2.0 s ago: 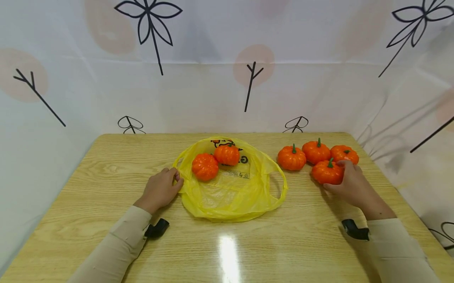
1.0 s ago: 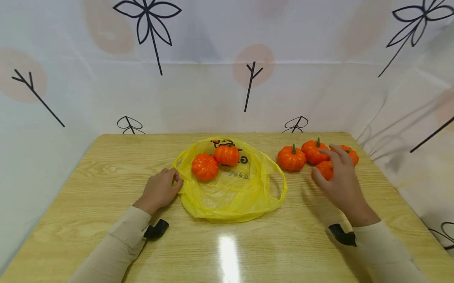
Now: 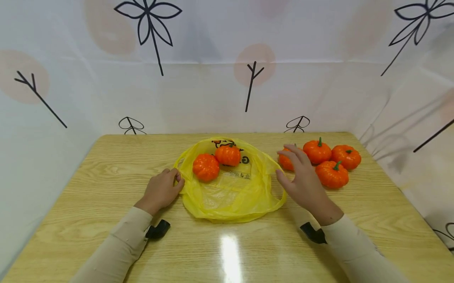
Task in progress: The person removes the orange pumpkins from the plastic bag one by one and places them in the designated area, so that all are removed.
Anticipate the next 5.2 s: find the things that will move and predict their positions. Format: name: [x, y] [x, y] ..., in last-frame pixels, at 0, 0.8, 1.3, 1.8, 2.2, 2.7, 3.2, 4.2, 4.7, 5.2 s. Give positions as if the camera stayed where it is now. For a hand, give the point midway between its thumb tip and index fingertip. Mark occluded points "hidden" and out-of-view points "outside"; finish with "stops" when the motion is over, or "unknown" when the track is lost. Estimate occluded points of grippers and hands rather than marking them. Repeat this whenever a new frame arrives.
right hand: [285, 163] [261, 167] [245, 170] [237, 170] [231, 168] [223, 166] [215, 169] [207, 173] stops

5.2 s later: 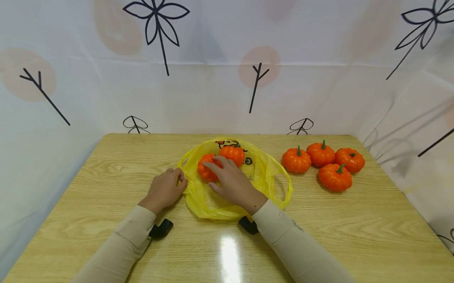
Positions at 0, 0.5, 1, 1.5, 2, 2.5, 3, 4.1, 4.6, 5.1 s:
orange toy pumpkin: [210, 168] [210, 168] [212, 168] [213, 169] [213, 169] [214, 170] [216, 171] [222, 176] [224, 178] [227, 177]
right hand: [212, 175] [214, 175] [215, 172] [215, 172] [215, 173] [216, 174] [216, 173] [224, 178] [226, 180] [231, 178]

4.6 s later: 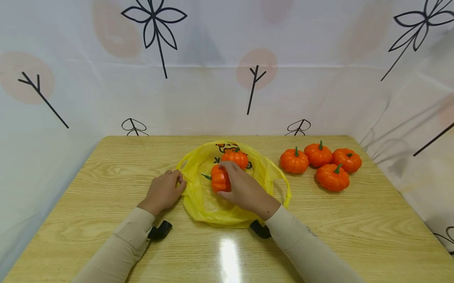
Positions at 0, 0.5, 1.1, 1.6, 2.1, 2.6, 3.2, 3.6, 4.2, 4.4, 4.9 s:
orange toy pumpkin: [222, 178] [226, 178] [238, 177] [254, 176] [272, 174] [282, 171] [289, 174] [291, 176] stops
right hand: [224, 181] [230, 179] [244, 179] [259, 177] [280, 175] [289, 170] [296, 172] [299, 174] [301, 175] stops

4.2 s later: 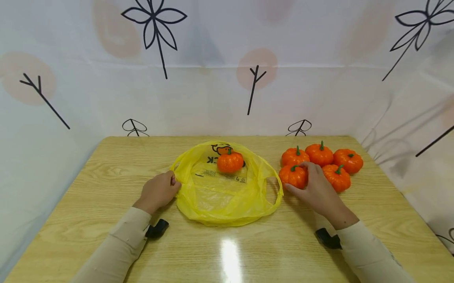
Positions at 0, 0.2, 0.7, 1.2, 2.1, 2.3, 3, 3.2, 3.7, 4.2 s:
right hand: [301, 176] [302, 176] [304, 177] [304, 176] [301, 169] [291, 169] [264, 162] [260, 161] [250, 158] [243, 157]

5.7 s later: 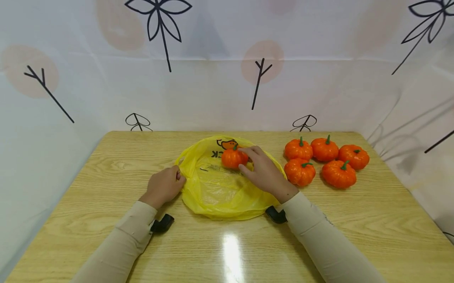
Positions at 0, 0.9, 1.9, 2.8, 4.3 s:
orange toy pumpkin: [234, 158] [233, 163] [232, 167] [235, 167] [254, 173]
right hand: [244, 159] [245, 166] [241, 166] [246, 169] [266, 178]

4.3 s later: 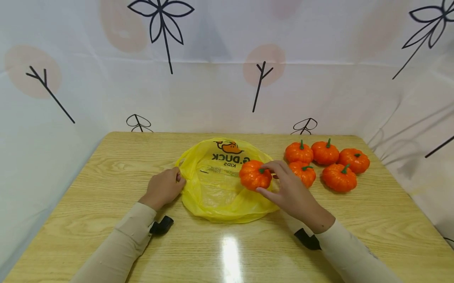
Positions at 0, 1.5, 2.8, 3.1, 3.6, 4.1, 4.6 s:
orange toy pumpkin: [255, 175] [275, 179] [290, 183] [292, 184] [299, 191] [301, 193] [305, 195]
right hand: [266, 181] [288, 183] [303, 186] [305, 187] [310, 194] [316, 198] [318, 200]

